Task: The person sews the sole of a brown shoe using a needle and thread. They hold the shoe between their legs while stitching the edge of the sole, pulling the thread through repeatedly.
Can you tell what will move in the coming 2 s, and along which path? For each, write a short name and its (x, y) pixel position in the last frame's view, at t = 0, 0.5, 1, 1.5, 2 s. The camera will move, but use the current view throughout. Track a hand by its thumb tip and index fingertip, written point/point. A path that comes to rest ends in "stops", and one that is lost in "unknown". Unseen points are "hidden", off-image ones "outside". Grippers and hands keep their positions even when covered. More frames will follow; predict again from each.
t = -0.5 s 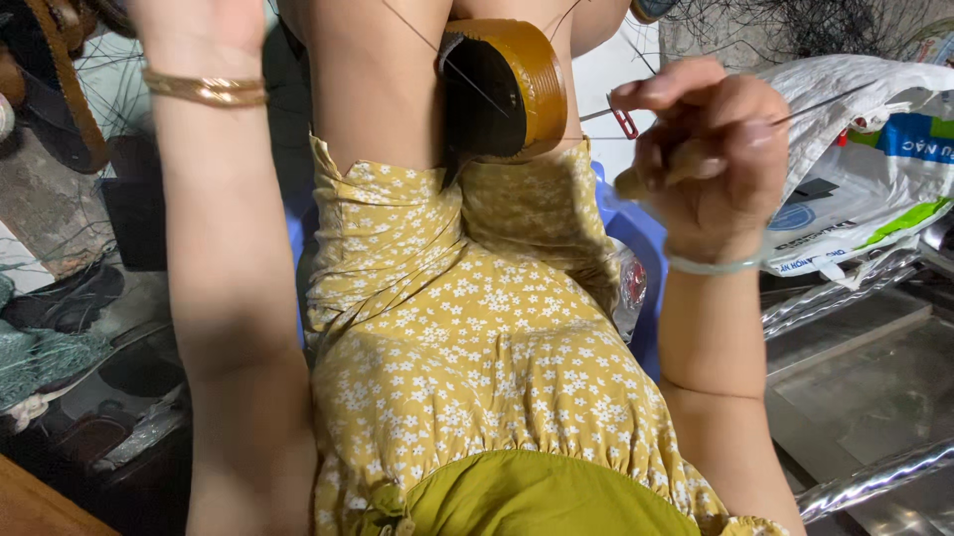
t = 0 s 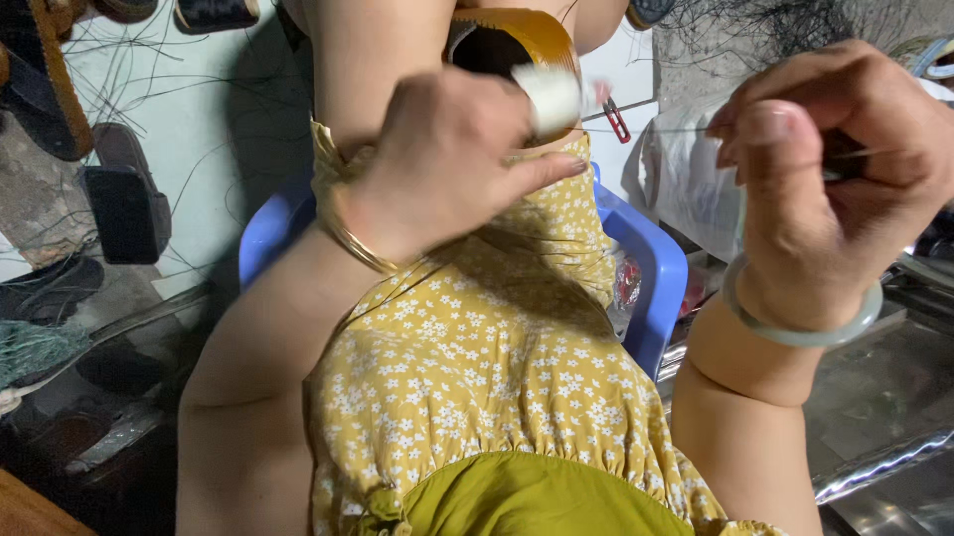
brown shoe with tan sole: (514, 63) (514, 63) (531, 78) stops
stitching needle awl: (827, 153) (586, 110) (582, 118) (585, 119) (581, 108)
dark sewing thread: (663, 131) (490, 111) (349, 95) stops
right hand: (751, 113)/(758, 149) (657, 151)/(608, 99) (653, 162)/(600, 112) (657, 162)/(603, 115) (624, 132)/(590, 117)

